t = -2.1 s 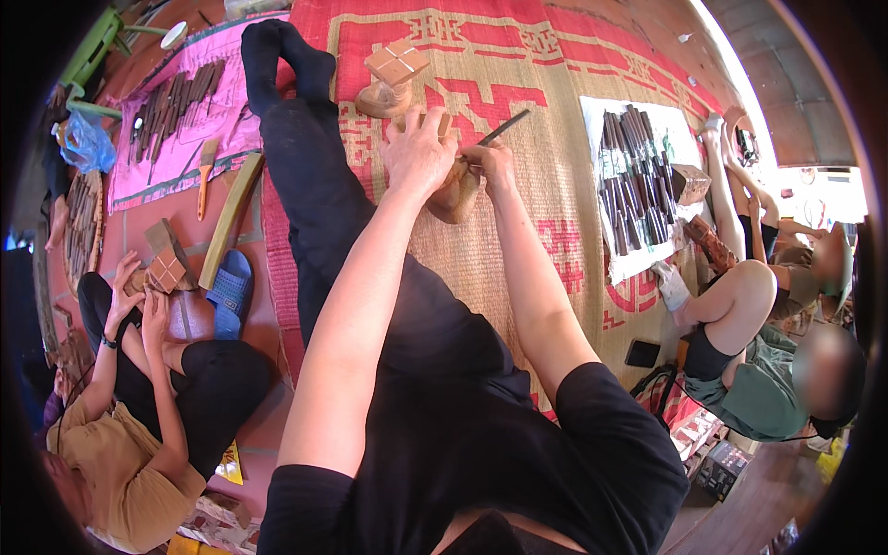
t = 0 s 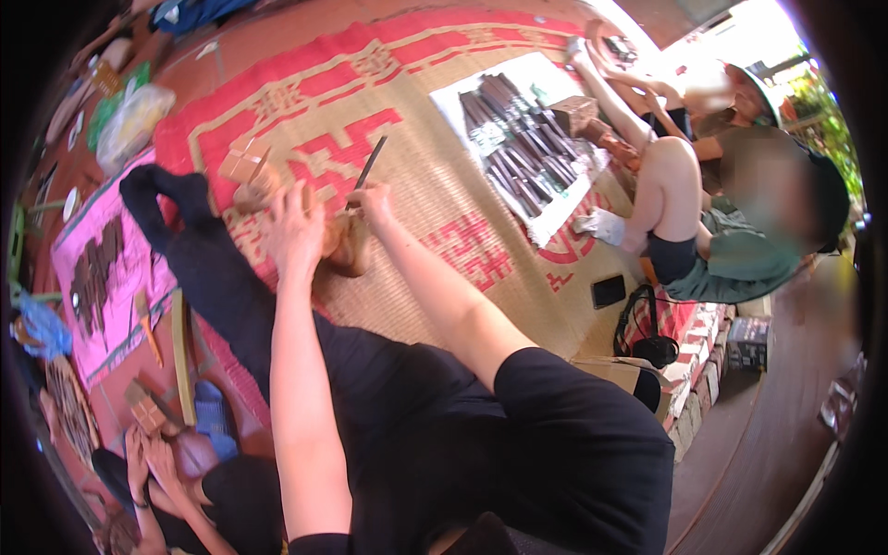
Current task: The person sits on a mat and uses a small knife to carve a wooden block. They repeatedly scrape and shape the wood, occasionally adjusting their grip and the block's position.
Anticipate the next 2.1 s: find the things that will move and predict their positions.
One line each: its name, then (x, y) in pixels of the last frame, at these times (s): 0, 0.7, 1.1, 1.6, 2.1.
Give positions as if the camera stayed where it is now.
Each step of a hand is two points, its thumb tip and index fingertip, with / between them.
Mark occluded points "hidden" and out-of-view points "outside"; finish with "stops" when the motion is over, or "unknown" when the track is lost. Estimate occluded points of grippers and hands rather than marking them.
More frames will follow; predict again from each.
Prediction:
thin metal carving knife: (369, 165) (386, 167) (380, 169) (380, 170) (401, 176)
left hand: (317, 207)/(299, 183) (323, 201)/(303, 181) (329, 205)/(309, 183) (332, 202)/(312, 179) (335, 201)/(316, 177)
right hand: (350, 198)/(351, 199) (362, 193)/(363, 194) (359, 194)/(362, 194) (364, 192)/(366, 191) (373, 196)/(379, 194)

